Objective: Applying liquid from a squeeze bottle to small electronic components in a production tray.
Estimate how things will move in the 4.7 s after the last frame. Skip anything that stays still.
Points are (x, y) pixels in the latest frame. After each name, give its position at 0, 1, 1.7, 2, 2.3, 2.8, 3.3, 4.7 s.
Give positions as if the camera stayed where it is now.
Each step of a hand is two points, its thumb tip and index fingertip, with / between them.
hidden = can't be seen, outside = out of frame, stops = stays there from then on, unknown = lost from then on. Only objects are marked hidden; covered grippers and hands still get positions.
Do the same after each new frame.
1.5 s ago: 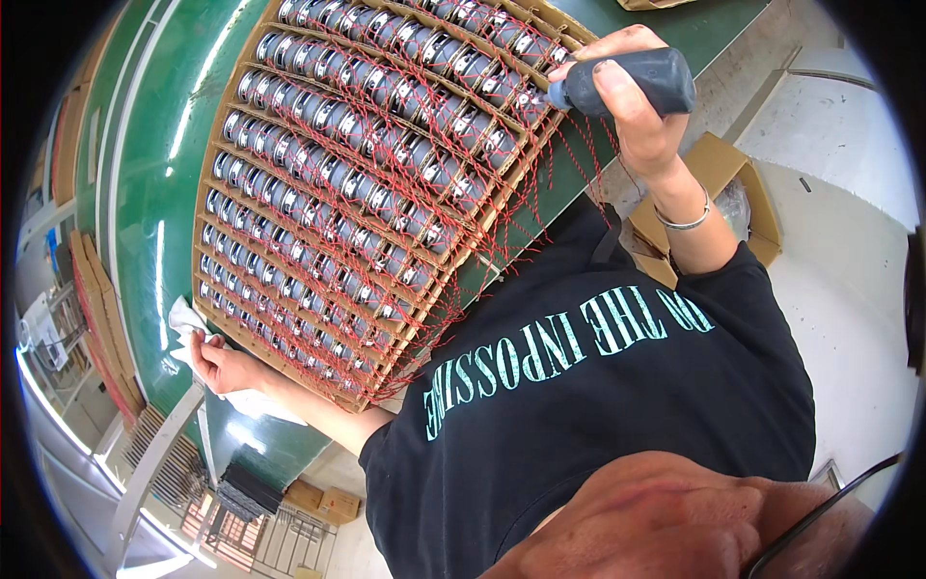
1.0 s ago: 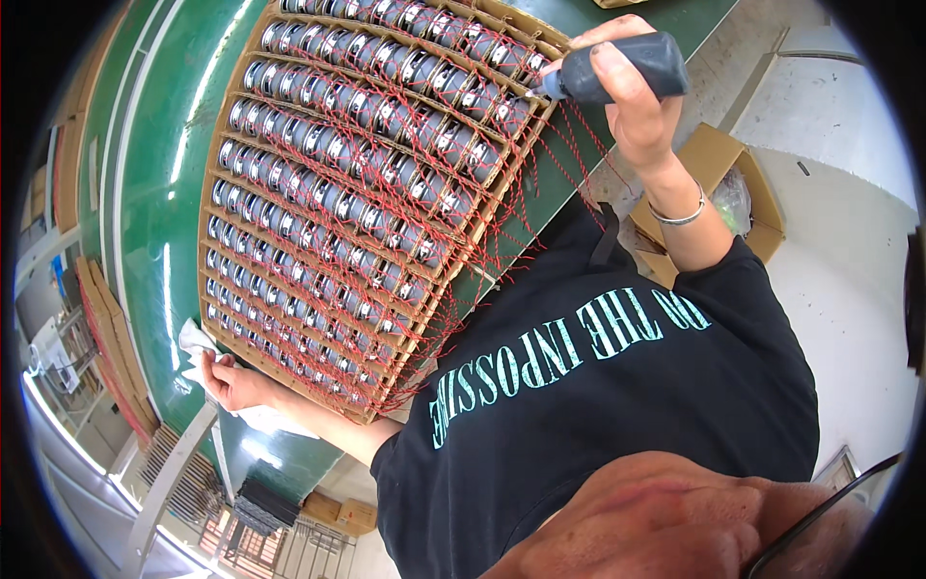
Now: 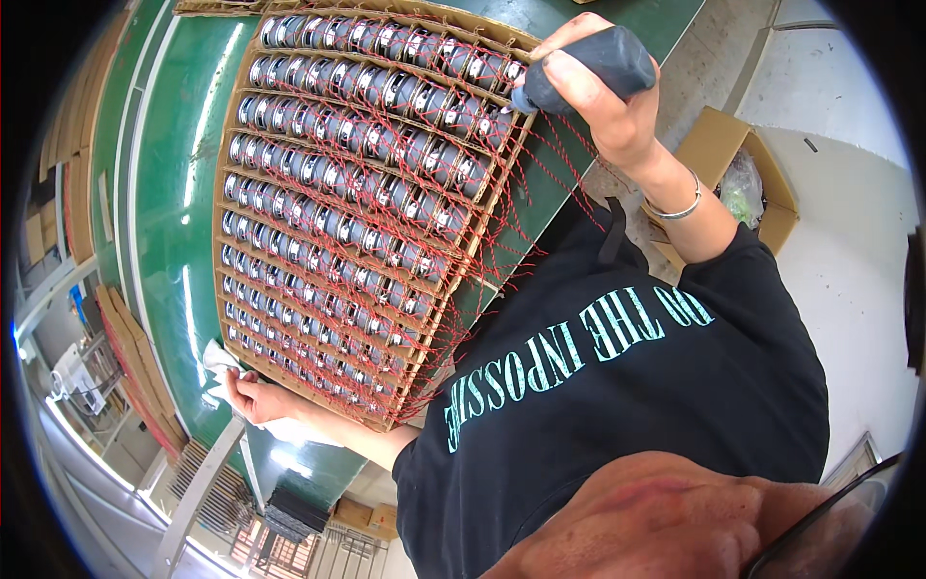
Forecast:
dark squeeze bottle with blue nozzle: (586, 71) outside outside outside outside outside outside outside
left hand: (232, 382)/(229, 370) (239, 378)/(229, 370) (218, 325)/(233, 304) (225, 329)/(237, 315) (225, 333)/(239, 317) stops
right hand: (557, 65)/(542, 59) outside outside outside outside outside outside outside

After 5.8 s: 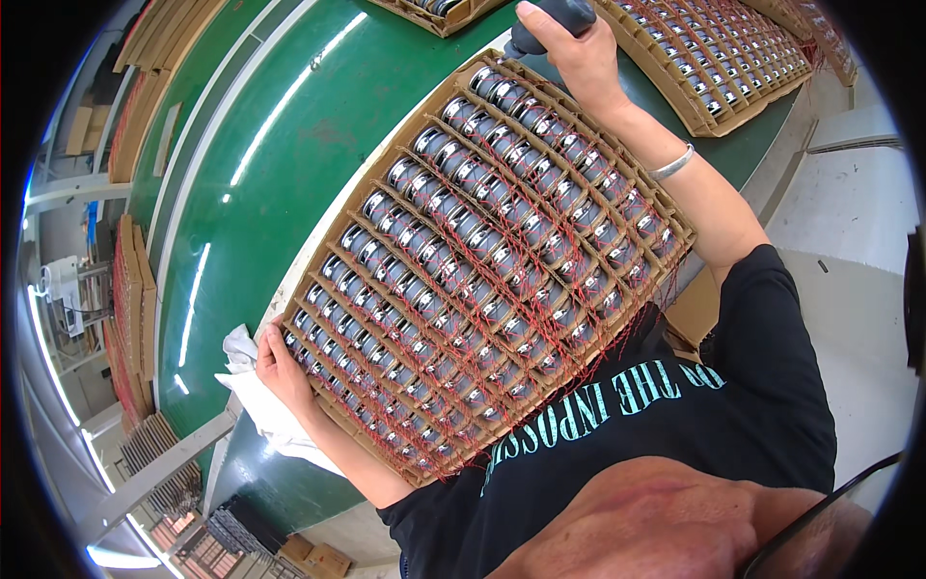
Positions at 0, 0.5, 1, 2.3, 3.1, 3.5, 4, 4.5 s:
dark squeeze bottle with blue nozzle: (551, 23) (570, 44) (561, 52) (571, 47) (591, 65) stops
right hand: (527, 7)/(541, 20) (542, 36)/(551, 45) (529, 43)/(537, 53) (542, 35)/(559, 43) (563, 52)/(569, 60) (555, 58)/(558, 68) (559, 56)/(562, 65) (568, 47)/(575, 63)

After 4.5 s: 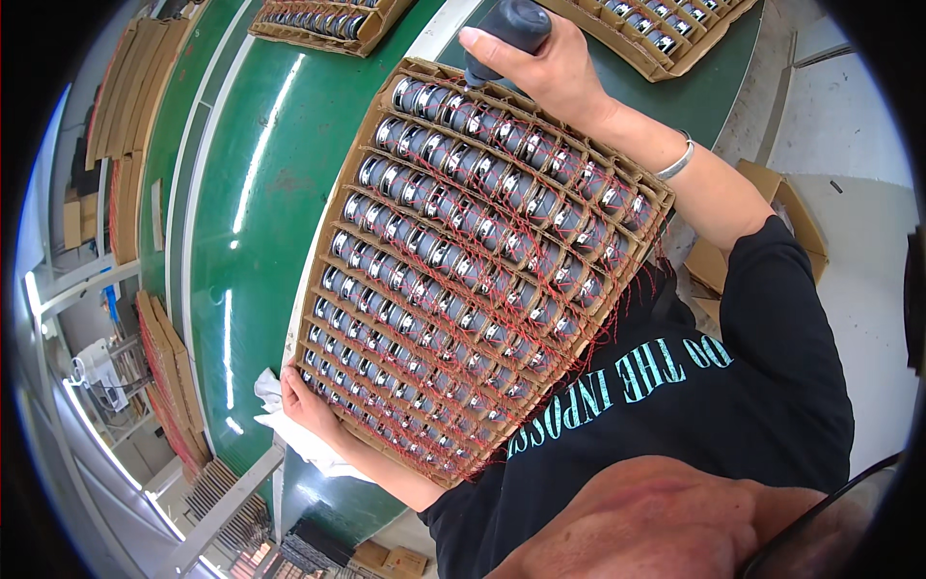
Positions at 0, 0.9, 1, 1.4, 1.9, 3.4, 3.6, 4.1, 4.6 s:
dark squeeze bottle with blue nozzle: (508, 38) (543, 45) (550, 52) (535, 60) (535, 60) (530, 75) (591, 77) (568, 86) (565, 85)
right hand: (472, 34)/(492, 46) (509, 62)/(499, 35) (513, 63)/(499, 44) (498, 68)/(498, 65) (494, 63)/(518, 72) (498, 96)/(494, 87) (546, 79)/(547, 70) (531, 88)/(538, 87) (527, 93)/(534, 87)

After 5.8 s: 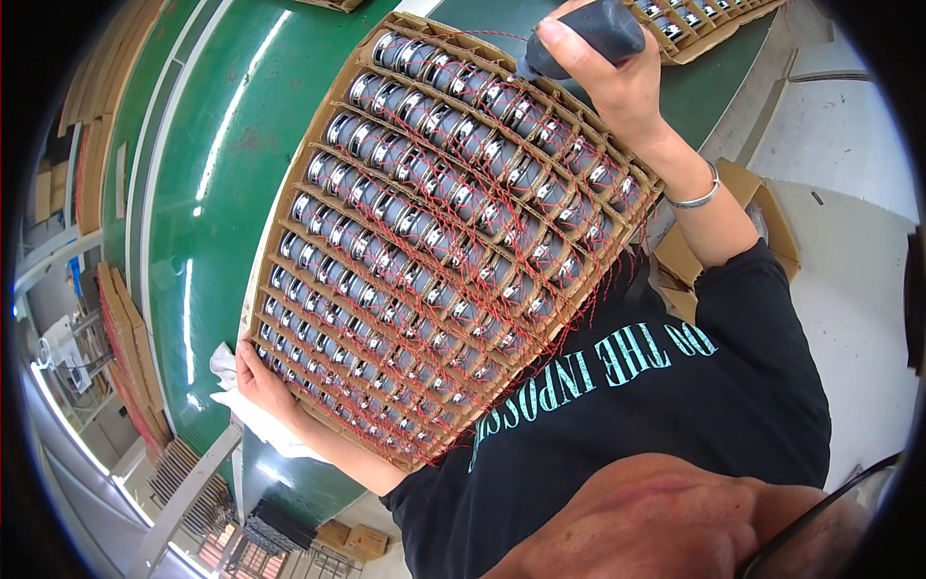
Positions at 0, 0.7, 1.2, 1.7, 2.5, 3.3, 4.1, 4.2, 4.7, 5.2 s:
dark squeeze bottle with blue nozzle: (586, 39) (585, 36) (607, 83) (603, 78) (612, 65) (611, 67) (627, 115) (629, 113) (650, 103) (639, 103)
right hand: (542, 27)/(554, 36) (550, 26)/(557, 32) (566, 81)/(578, 72) (554, 78)/(569, 73) (571, 53)/(583, 58) (572, 55)/(584, 59) (593, 112)/(592, 95) (593, 110)/(594, 92) (614, 90)/(619, 83) (596, 95)/(610, 92)

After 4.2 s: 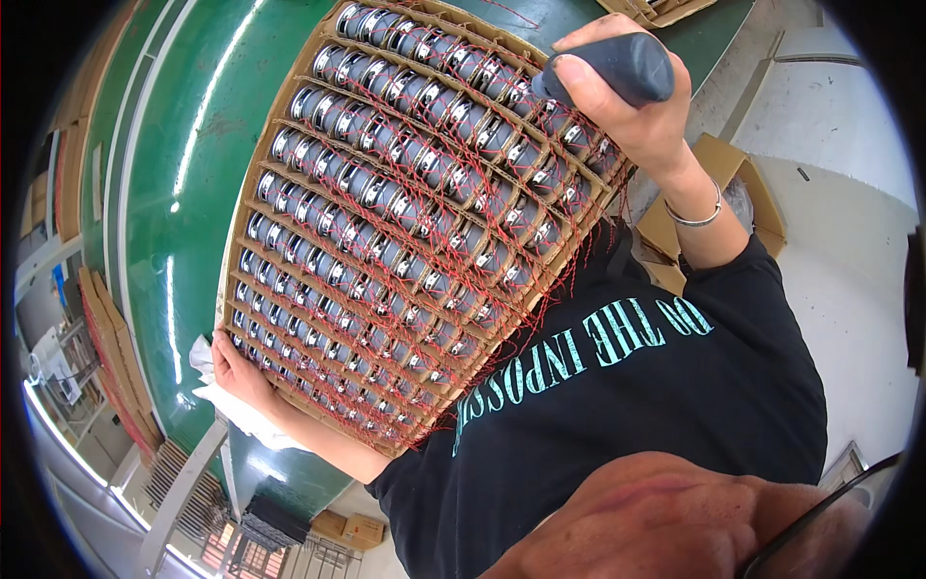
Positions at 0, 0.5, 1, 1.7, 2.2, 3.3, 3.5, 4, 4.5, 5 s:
dark squeeze bottle with blue nozzle: (605, 72) (626, 60) (615, 61) (648, 80) (645, 102) (647, 94) (641, 89) (659, 97) (651, 144) (654, 143)
right hand: (567, 69)/(567, 52) (588, 48)/(593, 41) (568, 53)/(584, 50) (618, 63)/(609, 49) (625, 85)/(614, 71) (624, 74)/(618, 66) (616, 74)/(611, 66) (647, 82)/(634, 71) (632, 131)/(623, 111) (633, 129)/(625, 108)

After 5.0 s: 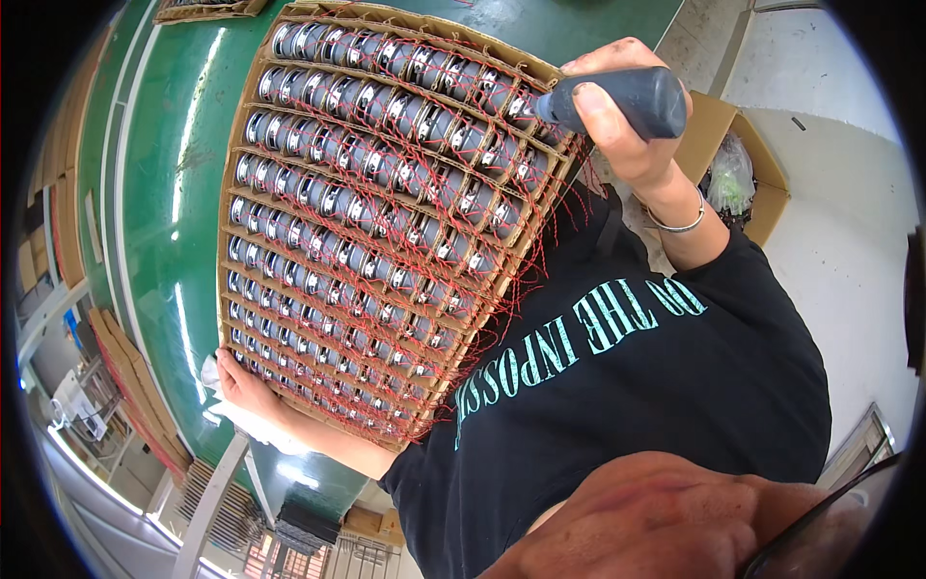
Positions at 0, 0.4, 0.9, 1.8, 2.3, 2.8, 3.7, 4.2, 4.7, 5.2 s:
dark squeeze bottle with blue nozzle: (613, 103) (609, 103) (621, 100) (664, 102) (650, 111) (649, 112) (649, 99) (649, 99) (646, 94) (658, 88)
right hand: (588, 92)/(576, 71) (586, 94)/(576, 71) (591, 84)/(586, 61) (651, 89)/(632, 67) (626, 100)/(615, 80) (625, 101)/(614, 81) (619, 89)/(613, 72) (620, 88)/(612, 71) (618, 80)/(609, 67) (653, 62)/(635, 60)

